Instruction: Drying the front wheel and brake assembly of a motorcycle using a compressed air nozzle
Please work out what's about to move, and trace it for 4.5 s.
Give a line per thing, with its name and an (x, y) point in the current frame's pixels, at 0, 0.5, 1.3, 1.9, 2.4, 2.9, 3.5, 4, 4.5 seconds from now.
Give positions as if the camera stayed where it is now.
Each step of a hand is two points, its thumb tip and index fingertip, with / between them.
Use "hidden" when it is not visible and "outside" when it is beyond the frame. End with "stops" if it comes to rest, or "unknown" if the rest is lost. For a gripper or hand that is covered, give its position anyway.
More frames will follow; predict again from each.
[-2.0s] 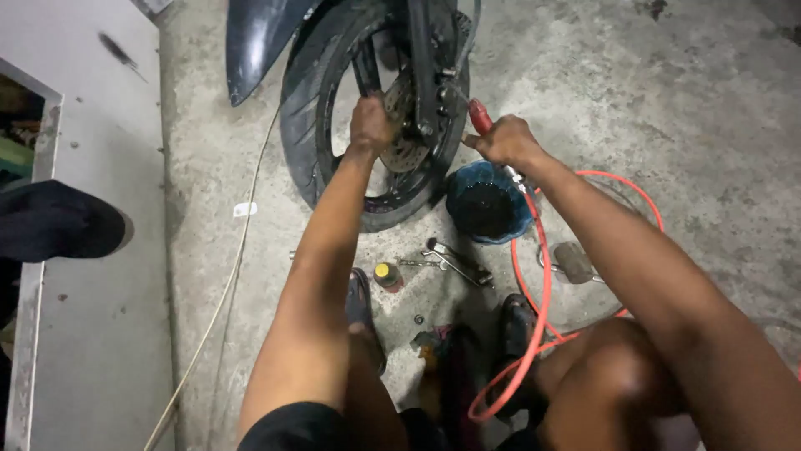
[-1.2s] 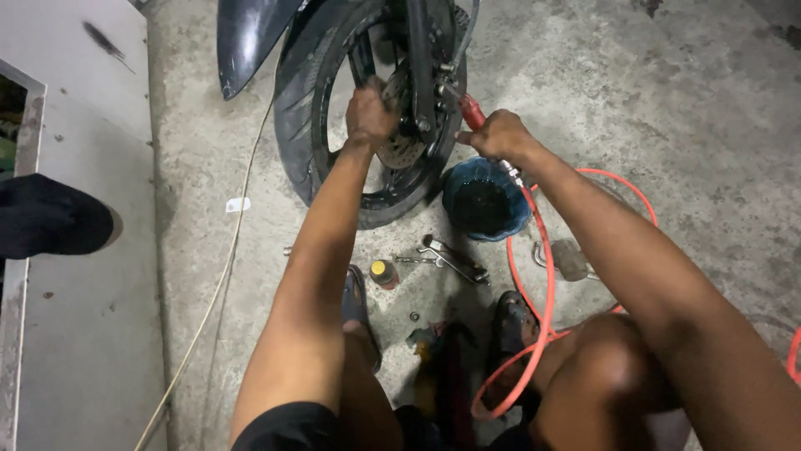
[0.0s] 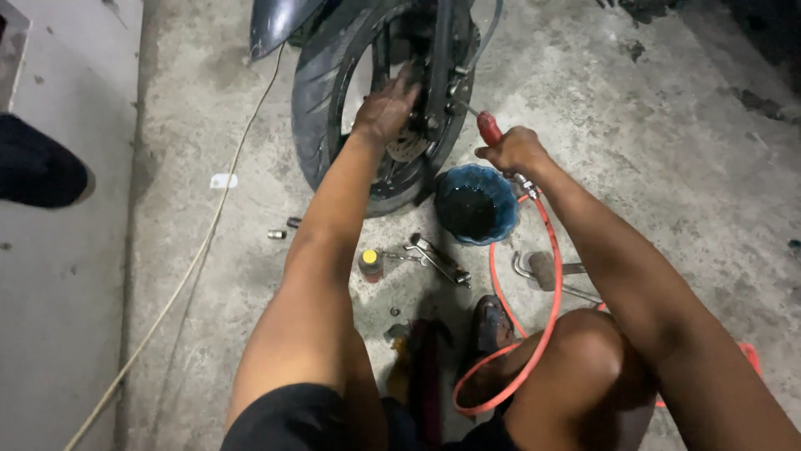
red air blow gun with orange hose: (489, 130) (498, 127) (492, 128) (449, 153) (458, 150) (456, 150) (460, 137) (461, 133) (466, 133)
left hand: (388, 115)/(417, 82) (399, 108)/(394, 95) (387, 114)/(383, 109) (395, 129)/(386, 126) (399, 129)/(392, 130) (402, 130)/(391, 132) (402, 91)/(395, 93) (397, 87)/(387, 99) (398, 122)/(382, 116)
right hand: (475, 153)/(503, 153) (480, 149)/(513, 149) (476, 151)/(501, 164) (458, 172)/(468, 174) (462, 174)/(475, 171) (460, 172)/(473, 167) (453, 160)/(475, 159) (453, 158)/(471, 156) (460, 159)/(481, 160)

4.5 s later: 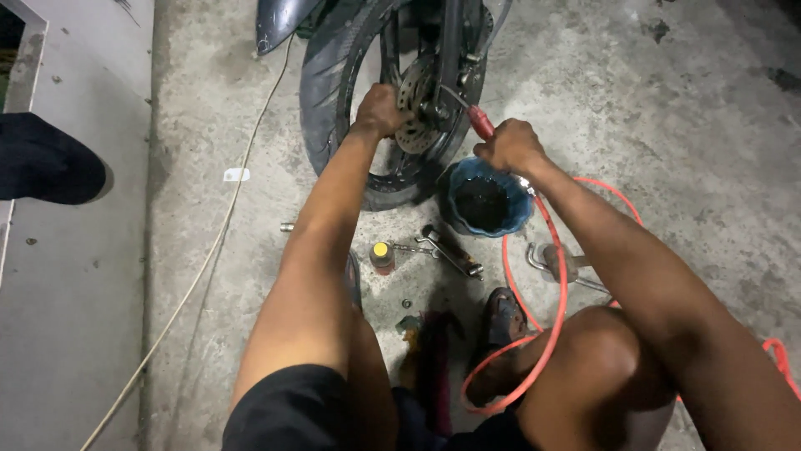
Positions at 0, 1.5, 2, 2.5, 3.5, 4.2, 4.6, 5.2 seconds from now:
red air blow gun with orange hose: (482, 123) (491, 106) (491, 106) (494, 108) (518, 108) (485, 132) (483, 130) (465, 147)
left hand: (413, 113)/(396, 108) (422, 122)/(417, 119) (421, 130)/(419, 128) (422, 130)/(421, 121) (415, 127)/(413, 115) (410, 126)/(400, 117) (413, 106)/(404, 108) (416, 98)/(400, 87)
right hand: (476, 150)/(498, 150) (489, 129)/(502, 131) (488, 131)/(503, 130) (490, 131)/(505, 129) (505, 132)/(528, 139) (482, 165)/(505, 163) (476, 155)/(502, 150) (461, 185)/(473, 179)

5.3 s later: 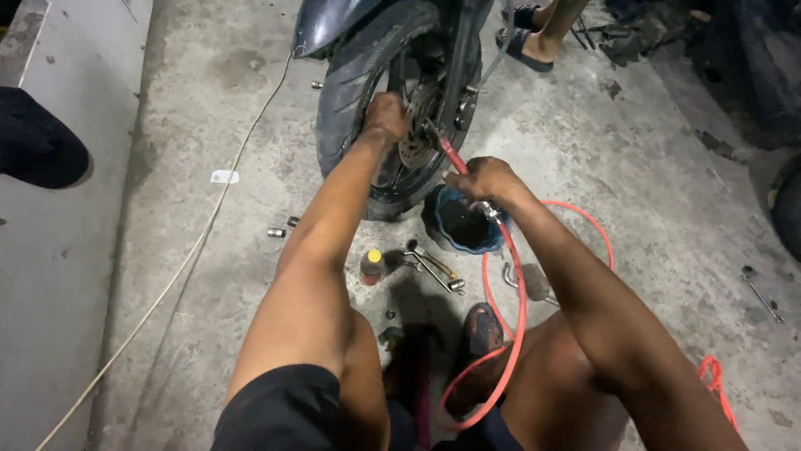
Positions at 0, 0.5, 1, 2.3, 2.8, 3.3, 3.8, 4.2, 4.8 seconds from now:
red air blow gun with orange hose: (454, 159) (437, 155) (461, 147) (449, 150) (449, 151) (443, 148) (445, 150) (446, 146) (460, 141)
left hand: (410, 116)/(400, 113) (403, 116)/(402, 110) (405, 130)/(398, 125) (405, 116)/(390, 121) (397, 127)/(395, 121) (405, 125)/(401, 119) (397, 118)/(388, 122) (401, 126)/(400, 121) (418, 132)/(406, 115)
right hand: (440, 194)/(462, 195) (428, 182)/(451, 183) (447, 168)/(475, 172) (439, 173)/(463, 177) (437, 175)/(459, 190) (433, 166)/(460, 177) (432, 160)/(465, 168) (438, 162)/(451, 180) (443, 160)/(471, 175)

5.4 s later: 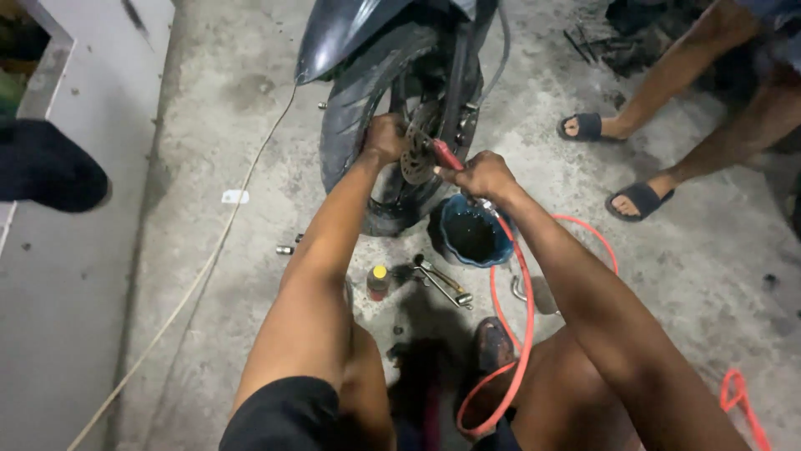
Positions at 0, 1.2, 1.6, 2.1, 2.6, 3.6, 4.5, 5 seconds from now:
red air blow gun with orange hose: (448, 157) (463, 147) (457, 147) (463, 146) (460, 140) (461, 152) (474, 157) (479, 139)
left hand: (410, 135)/(407, 127) (420, 133)/(418, 119) (420, 133)/(419, 117) (427, 128)/(427, 109) (423, 117)/(421, 103) (407, 147)/(399, 144) (402, 149)/(400, 149) (411, 137)/(406, 135)
right hand: (441, 172)/(464, 186) (452, 160)/(473, 175) (446, 163)/(469, 177) (453, 157)/(471, 173) (454, 159)/(465, 166) (457, 164)/(478, 178) (459, 174)/(488, 185) (467, 151)/(475, 174)

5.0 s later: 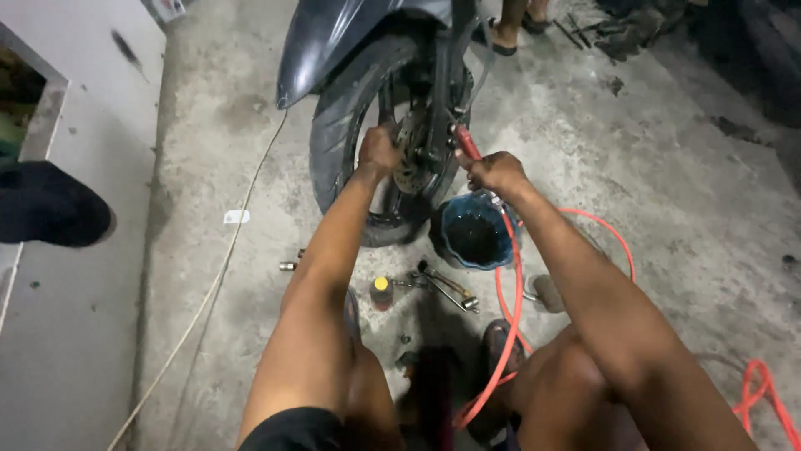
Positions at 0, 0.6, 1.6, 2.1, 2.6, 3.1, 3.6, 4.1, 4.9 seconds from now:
red air blow gun with orange hose: (467, 144) (486, 155) (444, 167) (440, 163) (436, 164) (451, 168) (447, 167) (448, 177) (480, 147)
left hand: (400, 145)/(396, 144) (400, 161)/(397, 168) (392, 151)/(391, 157) (401, 148)/(400, 140) (395, 144)/(399, 142) (402, 159)/(397, 152) (391, 149)/(390, 146) (403, 147)/(393, 151) (395, 146)/(387, 138)
right hand: (456, 157)/(467, 179) (479, 172)/(494, 187) (434, 186)/(460, 194) (430, 180)/(459, 192) (428, 181)/(454, 197) (432, 190)/(467, 202) (435, 188)/(471, 189) (437, 199)/(475, 194) (468, 161)/(495, 179)

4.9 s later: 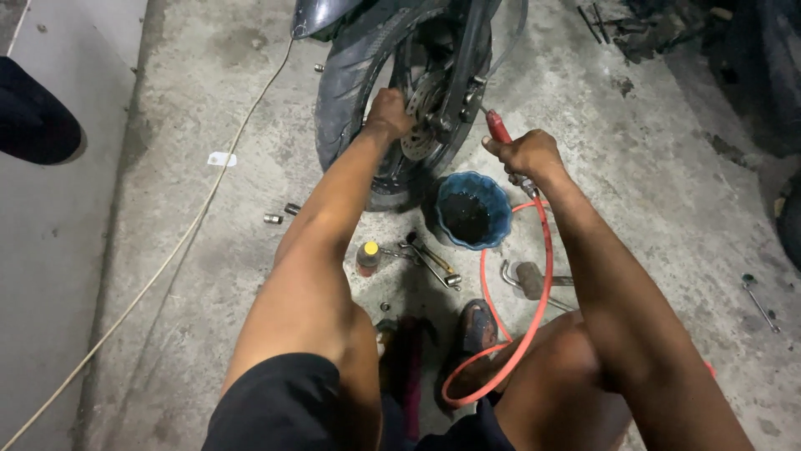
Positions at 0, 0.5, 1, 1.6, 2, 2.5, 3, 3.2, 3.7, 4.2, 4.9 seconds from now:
red air blow gun with orange hose: (498, 129) (493, 123) (479, 128) (464, 124) (463, 131) (468, 145) (472, 136) (473, 134) (483, 126) (480, 122) (475, 131)
left hand: (408, 114)/(400, 105) (416, 112)/(406, 101) (421, 103)/(421, 94) (418, 99)/(423, 85) (419, 105)/(412, 93) (417, 132)/(409, 129) (414, 116)/(406, 108) (405, 124)/(399, 127) (398, 123)/(397, 128) (402, 131)/(397, 134) (406, 106)/(404, 108)
right hand: (484, 142)/(507, 165) (482, 139)/(498, 161) (465, 146)/(491, 157) (450, 141)/(473, 161) (449, 149)/(469, 167) (453, 171)/(473, 180) (455, 157)/(476, 169) (457, 156)/(478, 169) (469, 144)/(490, 162) (469, 142)/(485, 159) (460, 152)/(484, 166)

